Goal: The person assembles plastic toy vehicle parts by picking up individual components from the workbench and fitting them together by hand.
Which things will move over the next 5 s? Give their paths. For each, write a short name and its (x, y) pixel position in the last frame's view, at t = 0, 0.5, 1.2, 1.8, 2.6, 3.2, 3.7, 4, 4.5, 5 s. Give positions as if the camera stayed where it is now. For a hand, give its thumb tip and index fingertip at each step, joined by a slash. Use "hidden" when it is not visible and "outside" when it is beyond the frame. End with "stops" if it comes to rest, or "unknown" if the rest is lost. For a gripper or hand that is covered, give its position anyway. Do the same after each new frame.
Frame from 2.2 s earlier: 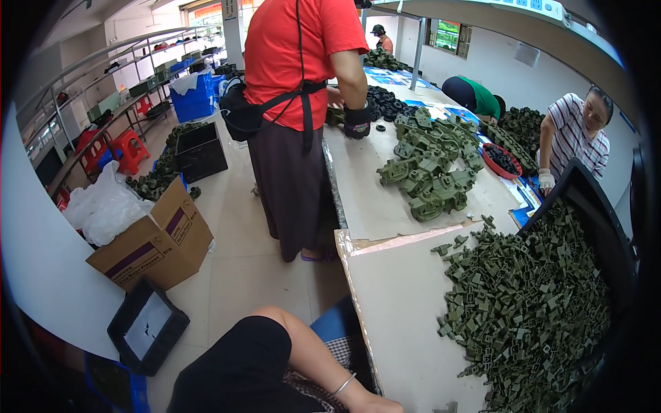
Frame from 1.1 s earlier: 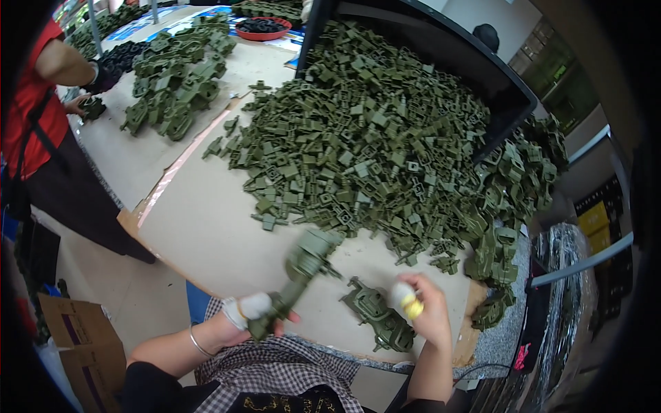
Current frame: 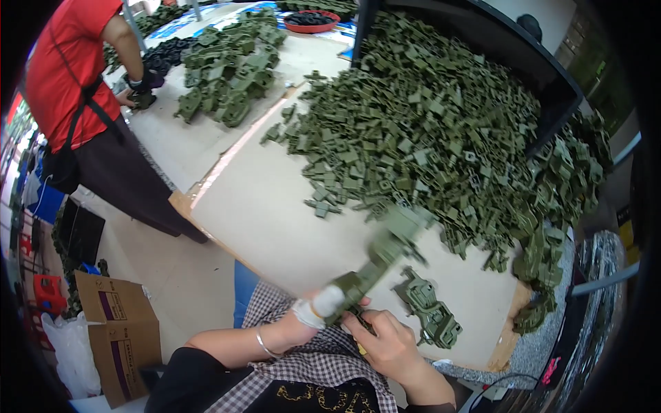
green toy vehicle body half: (374, 265) (422, 333) (412, 304) (346, 268) (328, 267) (332, 263) (336, 253) (336, 248) (336, 244) (354, 244)
green toy vehicle body half: (429, 309) (429, 309) (429, 309) (429, 309) (357, 272) (355, 269) (362, 262) (362, 256) (359, 250) (376, 253)
left hand: (336, 296)/(353, 281) (372, 342)/(387, 298) (376, 326)/(375, 280) (312, 301)/(340, 254) (322, 276)/(345, 244) (336, 267)/(348, 248) (344, 269)/(352, 245) (344, 257)/(354, 239) (344, 261)/(348, 237) (356, 269)/(356, 237)
right hand: (365, 336)/(347, 319) (381, 305)/(383, 285) (336, 307)/(337, 285) (395, 347)/(422, 314) (338, 327)/(391, 291) (331, 323)/(381, 290) (344, 310)/(386, 272) (340, 306)/(385, 268) (339, 301)/(380, 264) (347, 300)/(386, 270)

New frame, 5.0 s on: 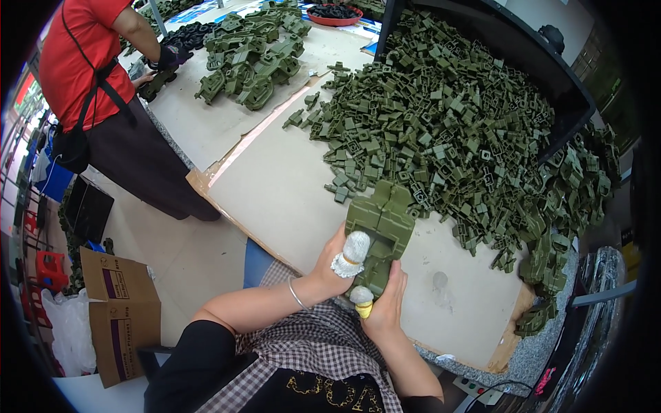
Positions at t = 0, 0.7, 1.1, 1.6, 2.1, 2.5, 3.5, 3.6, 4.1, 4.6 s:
green toy vehicle body half: (367, 229) (331, 242) (362, 245) (365, 258) (363, 261) (368, 249) (364, 252) (362, 255) (239, 79) (235, 75)
green toy vehicle body half: (388, 237) (347, 234) (381, 233) (397, 244) (395, 245) (382, 236) (358, 231) (353, 237) (247, 71) (247, 69)
left hand: (367, 254)/(369, 223) (340, 240)/(366, 220) (365, 280)/(376, 250) (375, 259)/(379, 240) (368, 254)/(378, 237) (320, 243)/(340, 209) (339, 240)/(348, 217) (336, 245)/(347, 222) (222, 81)/(214, 68) (225, 87)/(220, 75)
right hand: (356, 285)/(397, 256) (353, 300)/(387, 252) (387, 273)/(403, 236) (380, 278)/(394, 237) (380, 272)/(391, 233) (402, 264)/(420, 225) (353, 256)/(364, 211) (348, 259)/(363, 212) (419, 259)/(439, 233) (529, 263)/(556, 254)

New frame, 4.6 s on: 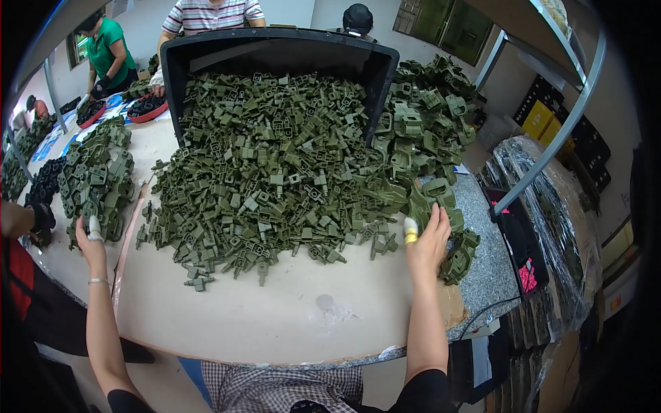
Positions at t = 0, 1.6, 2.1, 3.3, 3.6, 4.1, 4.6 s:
green toy vehicle body half: (423, 204) (282, 333) (295, 351) (256, 354) (279, 350) (298, 351) (303, 356)
green toy vehicle body half: (440, 202) (297, 329) (314, 345) (350, 310) stops
left hand: (88, 227)/(80, 217) (272, 333)/(273, 303) (300, 366)/(274, 325) (226, 333)/(263, 326) (273, 366)/(261, 317) (276, 368)/(292, 351) (299, 393)/(308, 378)
right hand: (412, 228)/(434, 204) (307, 335)/(322, 288) (308, 351)/(310, 311) (301, 348)/(279, 337) (301, 356)/(289, 347) (309, 359)/(297, 353) (311, 369)/(300, 366)

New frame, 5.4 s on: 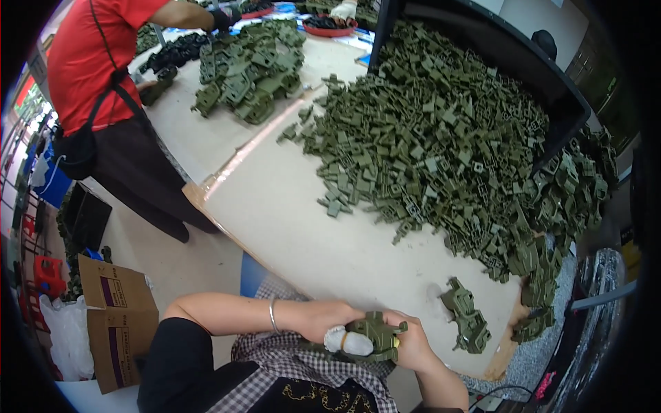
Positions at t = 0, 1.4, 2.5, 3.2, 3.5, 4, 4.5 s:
green toy vehicle body half: (367, 339) (336, 242) (345, 235) (335, 225) (341, 222) (354, 234) (386, 258)
small green plastic axle piece: (395, 329) (369, 229) (384, 216) hidden hidden hidden hidden
small green plastic axle piece: hidden hidden (418, 238) (420, 252) (371, 285) (356, 283) hidden
left hand: (350, 353)/(354, 335) (295, 263)/(326, 272) (308, 263)/(339, 258) (303, 256)/(331, 252) (302, 257)/(333, 251) (336, 279)/(351, 260) (346, 302)/(345, 261)
right hand: (375, 341)/(376, 330) (398, 262)/(412, 245) (417, 267)/(425, 254) (421, 268)/(431, 251) (378, 297)/(383, 282) (368, 289)/(372, 286) (353, 308)/(362, 299)

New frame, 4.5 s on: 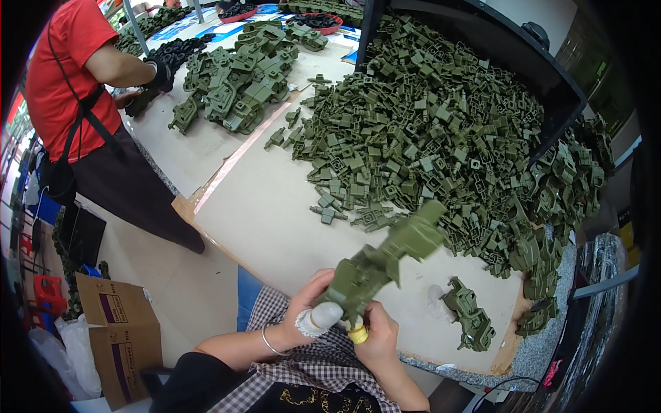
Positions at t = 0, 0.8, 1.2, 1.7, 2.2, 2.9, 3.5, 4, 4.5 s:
green toy vehicle body half: (382, 261) (408, 327) (405, 313) (350, 282) (341, 270) (332, 275) (326, 277) (337, 260) (336, 254)
green toy vehicle body half: (469, 314) (469, 314) (469, 314) (469, 314) (442, 292) (355, 282) (350, 286) (362, 270) (359, 264)
small green plastic axle piece: hidden hidden hidden (384, 264) (361, 240) hidden hidden hidden hidden
left hand: (344, 310)/(340, 267) (367, 350)/(371, 302) (366, 341)/(368, 295) (318, 300)/(344, 264) (320, 271)/(353, 263) (319, 271)/(344, 252) (315, 266)/(340, 254) (344, 272)/(353, 249) (344, 273)/(346, 251)
right hand: (352, 313)/(361, 304) (359, 333)/(353, 310) (356, 329)/(357, 305) (405, 351)/(425, 318) (415, 336)/(450, 307) (338, 334)/(383, 295) (339, 337)/(377, 294) (345, 324)/(385, 280) (351, 315)/(384, 270)

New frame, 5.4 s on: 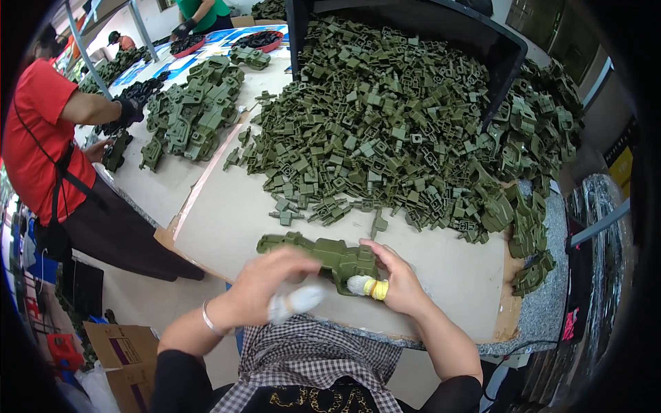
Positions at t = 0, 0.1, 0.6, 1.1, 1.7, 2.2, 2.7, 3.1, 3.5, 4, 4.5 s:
green toy vehicle body half: (320, 264) (329, 272) (330, 273) (322, 258) (322, 264) (322, 263) (184, 134) (175, 126) hidden hidden hidden
green toy vehicle body half: (323, 253) (336, 258) (341, 256) (321, 244) (314, 248) (312, 249) (188, 125) (181, 119) hidden hidden hidden
green toy vehicle body shell: hidden hidden hidden hidden (485, 186) (485, 186) (485, 186) (485, 186) (487, 192) (478, 202) (347, 283)
left hand: (305, 304)/(317, 278) (332, 265)/(336, 234) (336, 267)/(341, 249) (276, 262)/(287, 231) (291, 268)/(292, 239) (290, 262)/(293, 237) (179, 145)/(170, 132) (169, 133)/(157, 130) (187, 161)/(180, 143) (324, 262)/(319, 222) (342, 275)/(343, 245)
right hand: (355, 284)/(362, 242) (352, 284)/(353, 240) (351, 283)/(354, 242) (360, 271)/(369, 229) (318, 260)/(307, 219) (311, 275)/(310, 225) (389, 263)/(402, 232) (467, 236)/(497, 213) (498, 219)/(512, 210) (493, 246)/(503, 231) (371, 288)/(388, 248)

